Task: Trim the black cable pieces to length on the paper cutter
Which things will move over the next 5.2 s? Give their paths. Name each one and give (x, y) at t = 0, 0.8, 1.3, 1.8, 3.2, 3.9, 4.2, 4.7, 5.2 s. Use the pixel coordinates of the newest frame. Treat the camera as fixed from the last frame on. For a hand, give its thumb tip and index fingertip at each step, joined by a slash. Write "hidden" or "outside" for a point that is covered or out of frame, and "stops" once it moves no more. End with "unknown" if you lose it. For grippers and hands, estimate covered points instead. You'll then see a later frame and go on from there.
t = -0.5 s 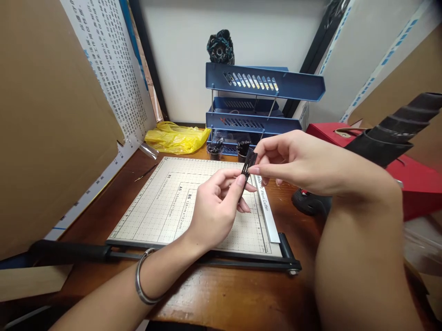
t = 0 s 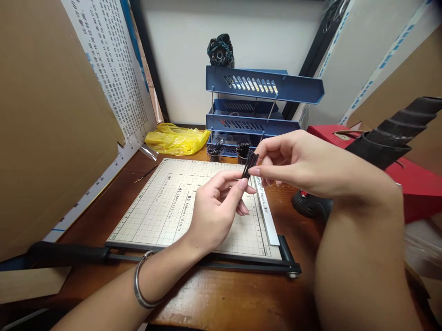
left hand: (251, 181)/(248, 178) (253, 181)/(255, 180) (250, 177)/(250, 178) (254, 182)/(256, 177) (255, 179)/(258, 180) (256, 179)/(259, 181) stops
right hand: (249, 172)/(258, 177) (241, 167)/(246, 171) (244, 177)/(264, 193) (247, 178)/(257, 191) (246, 178)/(267, 192) (241, 177)/(271, 189) (243, 178)/(272, 190) (243, 177)/(269, 190) (242, 177)/(266, 191)

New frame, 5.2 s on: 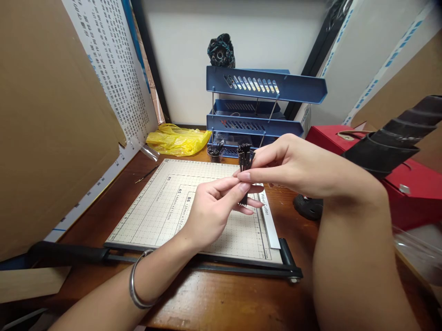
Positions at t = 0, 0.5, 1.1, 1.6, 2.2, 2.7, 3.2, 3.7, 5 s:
bundle of black cable pieces: (244, 179) (246, 185) (245, 185) (248, 186) (248, 186) (255, 186) (253, 187) (254, 186) (248, 183)
left hand: (255, 181)/(261, 184) (257, 187)/(262, 194) (256, 187)/(262, 193) (258, 190)/(262, 194) (256, 188)/(265, 194) (260, 193)/(273, 196) (260, 193)/(273, 195) (261, 194)/(268, 195) (259, 188)/(262, 189)
right hand: (240, 179)/(265, 193) (247, 177)/(259, 189) (248, 176)/(255, 177) (243, 185)/(256, 186) (242, 183)/(252, 181) (250, 190)/(252, 179) (251, 197)/(253, 183) (250, 193)/(254, 182) (244, 178)/(254, 178)

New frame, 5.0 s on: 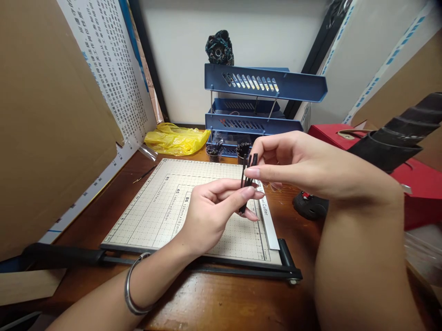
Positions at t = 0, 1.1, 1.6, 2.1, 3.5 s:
bundle of black cable pieces: (247, 184) (243, 182) (243, 182) (241, 179) (241, 176)
left hand: (258, 189)/(261, 190) (256, 187)/(258, 187) (255, 186)/(258, 186) (251, 182)/(255, 185) (252, 183)/(251, 175)
right hand: (243, 178)/(253, 178) (239, 175)/(254, 182) (236, 173)/(256, 180) (237, 173)/(251, 181) (221, 175)/(259, 197)

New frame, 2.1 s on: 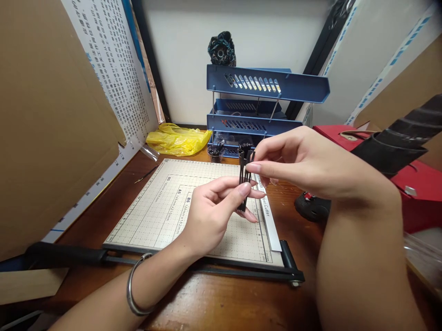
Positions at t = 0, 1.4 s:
left hand: (253, 183)/(258, 187) (254, 184)/(254, 176)
right hand: (241, 174)/(254, 182) (224, 176)/(262, 198)

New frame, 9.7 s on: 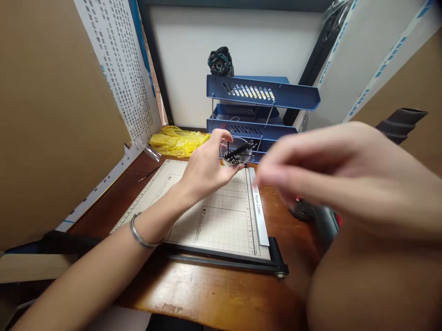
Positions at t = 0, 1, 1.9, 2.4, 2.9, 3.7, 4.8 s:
clear plastic cup of black cable pieces: (236, 153) (225, 171) stops
left hand: (241, 164)/(231, 143) (221, 183)/(220, 153) (221, 181)/(224, 154) (218, 183)/(225, 156) (222, 180)/(222, 153) (222, 181)/(222, 155) (221, 183)/(225, 156)
right hand: (257, 145)/(260, 164) (226, 179)/(236, 185) (234, 183)/(242, 194) (237, 176)/(241, 193) (239, 171)/(240, 186) (234, 179)/(237, 185) (239, 169)/(239, 181)

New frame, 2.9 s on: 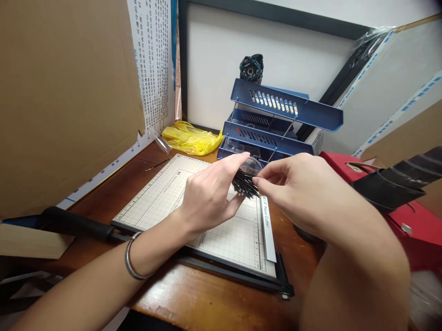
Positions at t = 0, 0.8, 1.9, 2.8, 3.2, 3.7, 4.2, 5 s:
clear plastic cup of black cable pieces: (247, 176) (247, 176) (247, 178) (240, 173) (237, 171) (235, 169) (234, 168) (204, 148)
few thin black cable pieces: hidden hidden (248, 173) (249, 171) (256, 163) (259, 151) (267, 144) (232, 174)
left hand: (242, 185)/(252, 158) (241, 185)/(252, 159) (239, 188)/(253, 161) (238, 183)/(239, 154) (237, 183)/(236, 152) (238, 181)/(230, 141) (236, 181)/(228, 144) (215, 153)/(204, 124)
right hand: (262, 179)/(259, 194) (256, 186)/(256, 193) (263, 177)/(259, 189) (267, 174)/(267, 187) (281, 167)/(281, 180) (284, 159)/(283, 170) (294, 155)/(290, 168) (246, 175)/(246, 182)

